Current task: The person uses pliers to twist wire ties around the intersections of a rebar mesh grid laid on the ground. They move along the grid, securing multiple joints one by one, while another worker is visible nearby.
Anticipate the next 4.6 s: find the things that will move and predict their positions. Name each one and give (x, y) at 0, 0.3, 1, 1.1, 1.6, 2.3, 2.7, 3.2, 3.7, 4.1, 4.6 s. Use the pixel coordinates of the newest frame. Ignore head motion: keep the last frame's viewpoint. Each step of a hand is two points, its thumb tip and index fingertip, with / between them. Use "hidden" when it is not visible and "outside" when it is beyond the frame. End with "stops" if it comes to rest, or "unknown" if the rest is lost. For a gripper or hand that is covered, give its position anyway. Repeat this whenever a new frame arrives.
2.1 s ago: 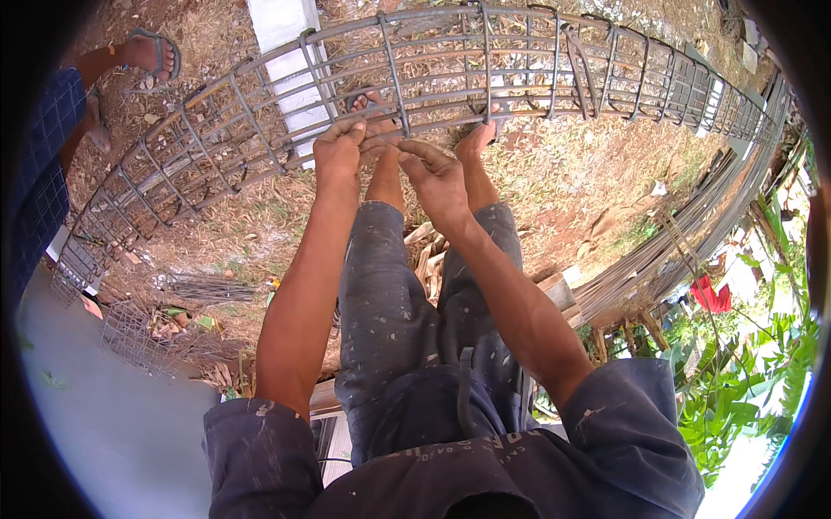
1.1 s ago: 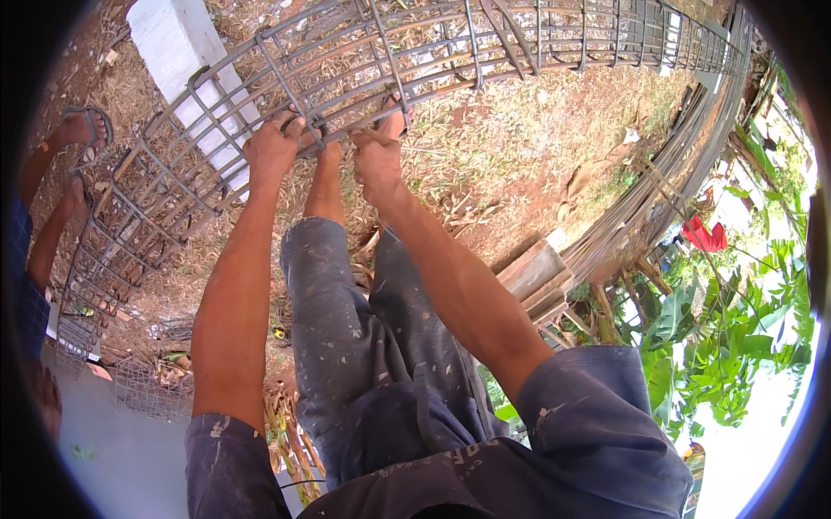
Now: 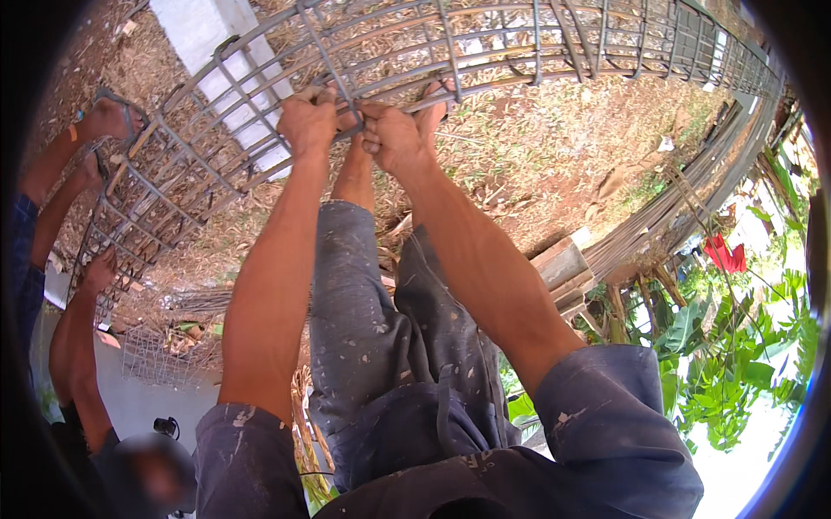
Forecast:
metal pliers: (571, 36) (571, 36) (571, 36) (571, 36) (571, 36) (567, 44) (409, 103) (414, 115) (458, 127) (411, 143) (439, 104)
thin tie wire: (353, 110) (353, 109) (355, 127) (349, 127) (366, 134) (371, 125) (371, 114) (371, 111) (392, 107) (374, 105) (390, 98)
left hand: (332, 92)/(325, 98) (335, 91)/(329, 93) (356, 117)/(351, 104) (356, 117)/(352, 103) (347, 106)/(351, 95) (358, 110)/(365, 113) (366, 102)/(367, 107) (378, 103)/(389, 110) (436, 96)/(432, 95) (407, 93)/(405, 85) (430, 76)/(431, 84)
right hand: (364, 110)/(355, 107) (382, 90)/(360, 101) (353, 133)/(363, 129) (350, 135)/(360, 134) (387, 129)/(390, 132) (551, 67)/(563, 62) (456, 126)/(419, 87) (438, 134)/(453, 132) (474, 161)/(477, 132) (436, 166)/(446, 191) (500, 149)/(511, 120)

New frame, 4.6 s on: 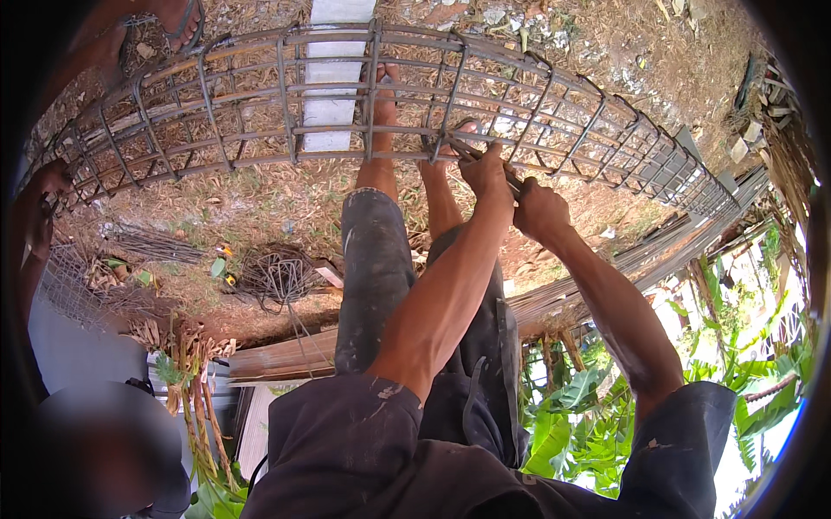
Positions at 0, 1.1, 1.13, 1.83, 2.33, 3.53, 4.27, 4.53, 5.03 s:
metal pliers: (493, 167) (499, 215) (496, 217) (548, 135) (546, 146) stops
thin tie wire: (454, 141) (481, 173) (477, 175) (512, 230) (434, 195) (459, 212) (464, 218) (444, 217) (356, 213)
left hand: (495, 143)/(488, 146) (484, 186)/(478, 168) (479, 184)/(476, 168) (516, 228)/(519, 232) (429, 179)/(437, 179) (466, 211)/(466, 209) (465, 207)/(461, 200) (444, 208)/(437, 202) (352, 198)/(350, 197)
right hand: (516, 214)/(530, 196) (480, 251)/(472, 253) (478, 249)/(470, 253) (518, 157)/(552, 145) (440, 199)/(424, 202) (523, 160)/(553, 152) (471, 229)/(455, 227) (456, 229)/(444, 217) (372, 243)/(363, 221)

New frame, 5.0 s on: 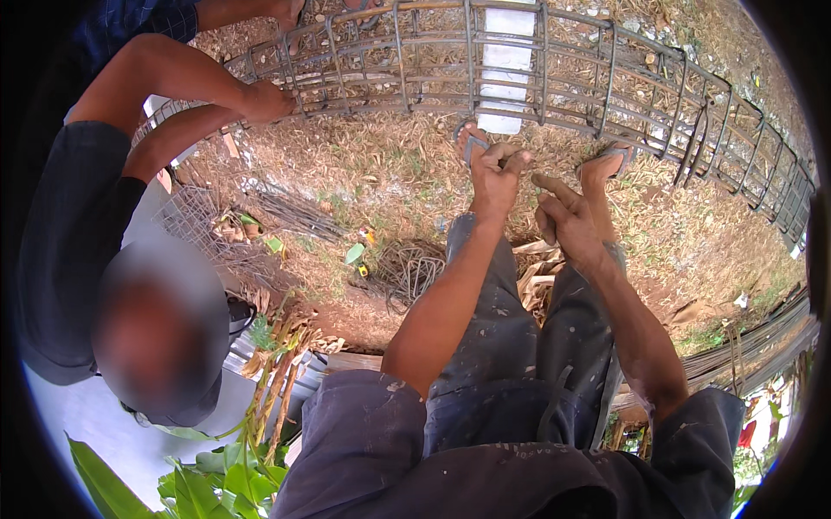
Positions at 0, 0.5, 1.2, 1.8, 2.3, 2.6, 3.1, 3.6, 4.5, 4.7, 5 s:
thin tie wire: (530, 171) (482, 155) (473, 142) (471, 134) (458, 113) (430, 99) (404, 105) (402, 103) (403, 97) (404, 94) (411, 103)
left hand: (527, 155)/(525, 158) (480, 138)/(481, 142) (472, 132)/(467, 135) (463, 121)/(457, 126) (434, 112)/(436, 116) (395, 99)/(398, 94) (402, 89)/(400, 83) (401, 89)/(403, 84) (393, 75)/(391, 72) stops
right hand: (543, 199)/(534, 183) (481, 190)/(485, 166) (484, 172)/(483, 153) (476, 152)/(475, 138) (481, 128)/(485, 114) (449, 96)/(453, 82) (406, 106)/(421, 101) (416, 91)/(422, 90) (411, 99)/(408, 90) (411, 96)/(407, 89) (421, 91)/(414, 88)

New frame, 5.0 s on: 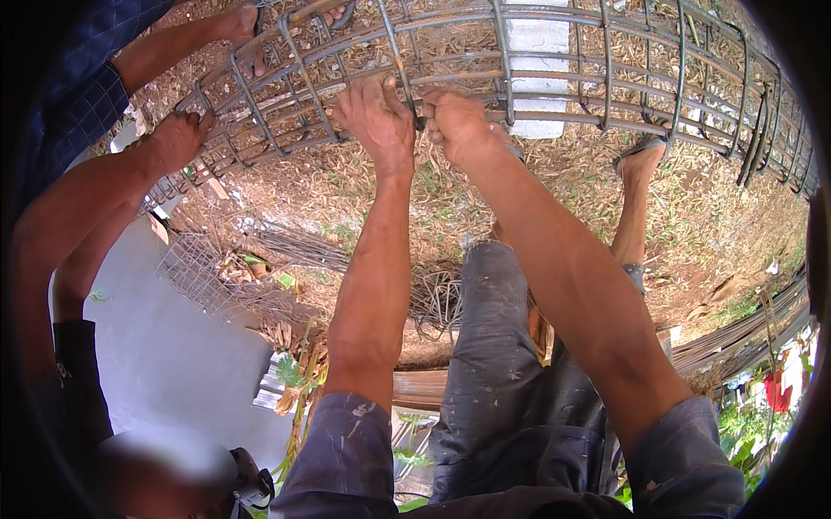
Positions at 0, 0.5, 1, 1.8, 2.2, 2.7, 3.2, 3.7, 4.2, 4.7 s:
metal pliers: (758, 139) (758, 139) (758, 139) (758, 139) (753, 132) (734, 147) (464, 91) (480, 97) (523, 148) (476, 149)
thin tie wire: (418, 114) (422, 105) (415, 99) (413, 95) (421, 106) (430, 107) (452, 81) (460, 89) hidden hidden
left hand: (390, 77)/(386, 79) (407, 95)/(409, 82) (412, 98)/(412, 79) (414, 95)/(399, 78) (421, 108)/(429, 109) (438, 104)/(436, 104) (463, 96)/(460, 81) (464, 95)/(473, 85) (518, 65)/(546, 78) (515, 92)/(515, 101)
right hand: (428, 95)/(417, 93) (432, 98)/(426, 96) (422, 105)/(416, 106) (626, 116)/(633, 108) (737, 143)/(754, 135) (727, 176)/(725, 154) (544, 121)/(496, 55) (548, 123)/(543, 101) (547, 208)/(561, 126) (504, 178)/(513, 199)

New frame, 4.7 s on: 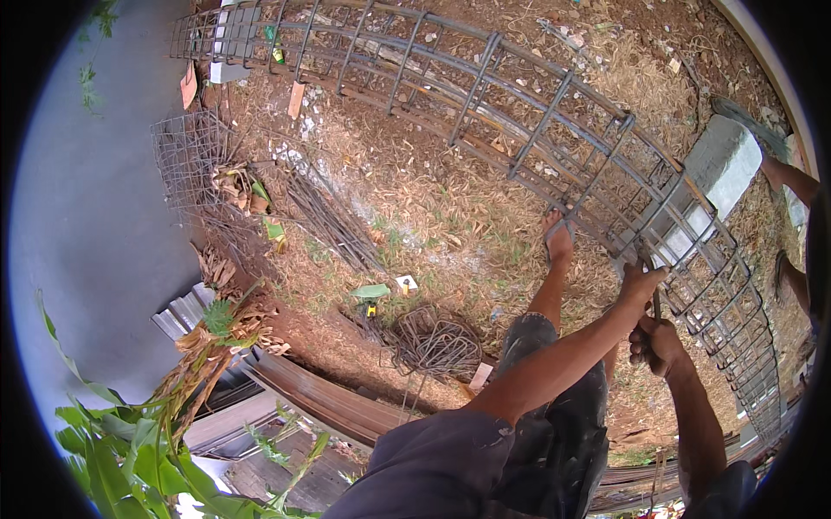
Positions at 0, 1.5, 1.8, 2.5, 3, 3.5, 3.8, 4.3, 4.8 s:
metal pliers: (653, 301) (661, 300) (648, 271) (655, 294) (657, 274) (636, 305) (657, 381) (694, 459) (646, 465)
left hand: (661, 270)/(646, 267) (653, 258)/(654, 264) (658, 275)/(639, 275) (657, 263)/(660, 272) (679, 271)/(666, 282) (649, 297)/(624, 301) (651, 325)/(650, 335) (668, 384)/(660, 387) (641, 422)/(631, 413)
right hand: (637, 316)/(632, 329) (647, 343)/(668, 297) (650, 329)/(648, 334) (641, 322)/(635, 334) (659, 330)/(668, 314) (607, 366)/(612, 354) (619, 394)/(606, 390) (661, 451)/(639, 454) (613, 457)/(601, 443)

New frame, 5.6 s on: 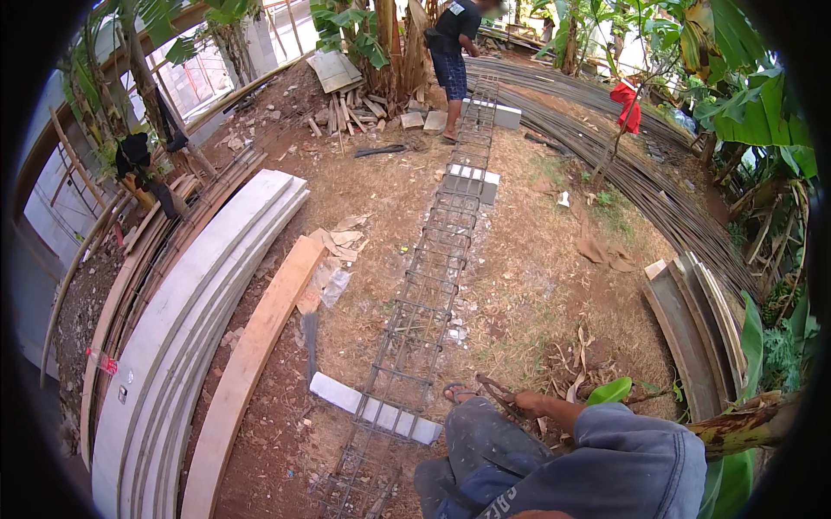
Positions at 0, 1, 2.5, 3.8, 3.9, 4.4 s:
metal pliers: (497, 391) (524, 395) hidden hidden hidden hidden
left hand: (434, 483)/(432, 485) (428, 502)/(428, 502) (388, 508)/(390, 507) (450, 477)/(450, 478) (454, 477)/(455, 478) (431, 491)/(434, 493)
right hand: (503, 400)/(503, 410) (530, 403)/(534, 405) (506, 372)/(506, 378) (489, 355)/(493, 358) (488, 352)/(491, 352) (447, 346)/(450, 349)

